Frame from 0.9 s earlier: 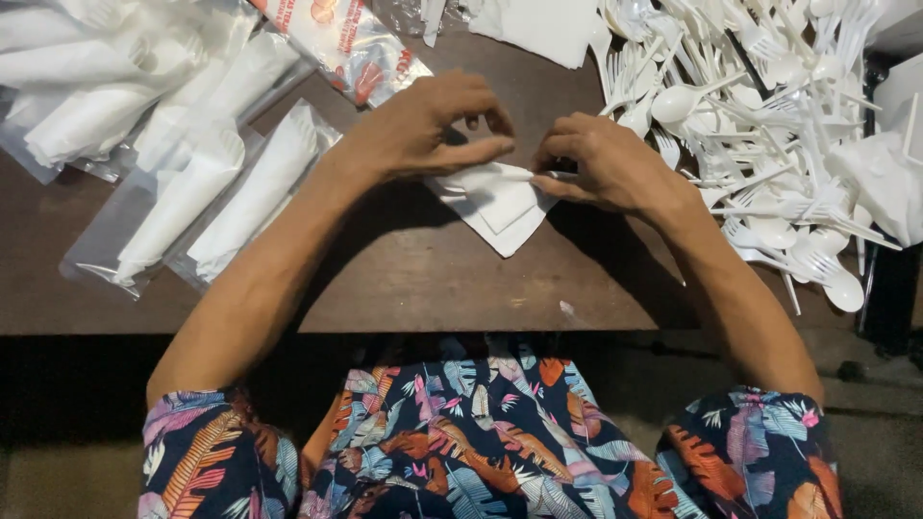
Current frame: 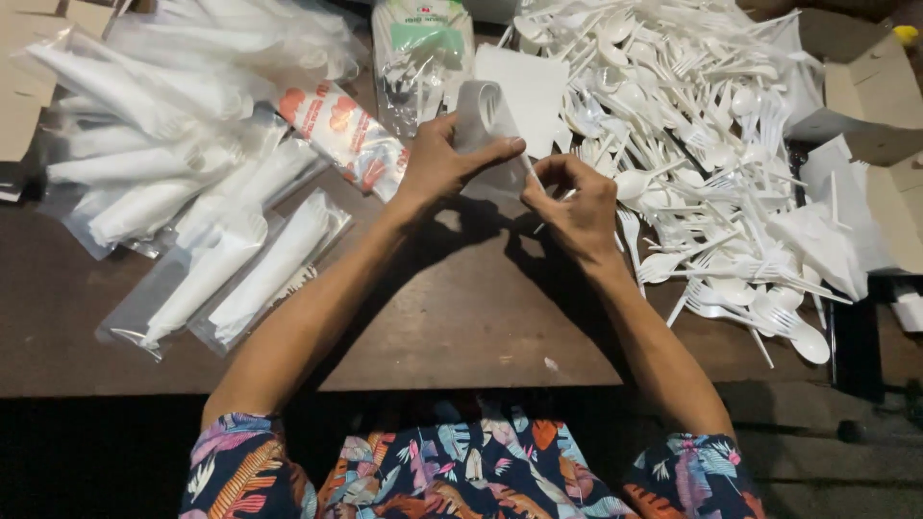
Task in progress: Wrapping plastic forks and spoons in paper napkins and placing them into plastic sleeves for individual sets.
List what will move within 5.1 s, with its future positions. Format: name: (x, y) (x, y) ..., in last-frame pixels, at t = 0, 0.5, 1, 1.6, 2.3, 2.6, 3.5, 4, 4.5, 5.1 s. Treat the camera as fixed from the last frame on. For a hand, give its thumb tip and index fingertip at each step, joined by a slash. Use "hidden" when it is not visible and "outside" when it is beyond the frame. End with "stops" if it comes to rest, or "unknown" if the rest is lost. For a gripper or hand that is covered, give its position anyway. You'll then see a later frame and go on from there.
white napkin with plastic fork and spoon: (496, 144) (495, 179) (522, 158) (514, 165) (514, 174) (508, 171) (499, 156) (501, 165) (501, 182) (503, 221)
left hand: (520, 150)/(501, 138) (512, 185)/(498, 171) (506, 169)/(494, 153) (534, 192)/(525, 174) (523, 182)/(506, 159) (524, 171)/(506, 180) (522, 158)/(494, 172) (521, 171)/(503, 150) (507, 180)/(481, 126) (494, 230)/(501, 174)
right hand: (525, 183)/(531, 177) (508, 202)/(509, 184) (529, 173)/(535, 162) (509, 187)/(518, 182) (505, 200)/(515, 185) (522, 194)/(511, 190) (499, 192)/(518, 172) (505, 196)/(510, 171) (511, 185)/(511, 175) (512, 224)/(522, 210)

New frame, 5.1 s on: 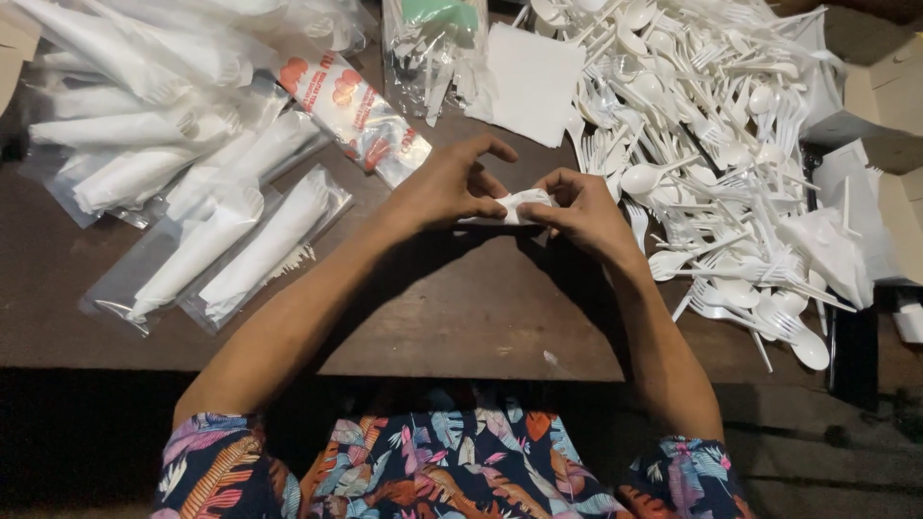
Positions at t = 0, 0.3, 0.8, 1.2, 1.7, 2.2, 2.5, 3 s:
white napkin with plastic fork and spoon: (512, 211) (522, 218) (501, 215) (492, 216) (478, 216) stops
clear plastic sleeve: hidden hidden hidden hidden hidden hidden (401, 149) (451, 77)
left hand: (502, 219)/(512, 161) (508, 221)/(509, 212) (485, 225)/(487, 220) (429, 196)/(432, 186) (391, 182)/(401, 166) (390, 138)/(388, 140) (388, 144)/(386, 126) (391, 145)/(385, 142)
right hand: (522, 214)/(532, 199) (527, 218)/(540, 192) (516, 229)/(511, 214) (508, 229)/(505, 209) (474, 185)/(478, 165) (402, 140)/(404, 117) (413, 138)/(401, 126) (510, 31)/(503, 64)

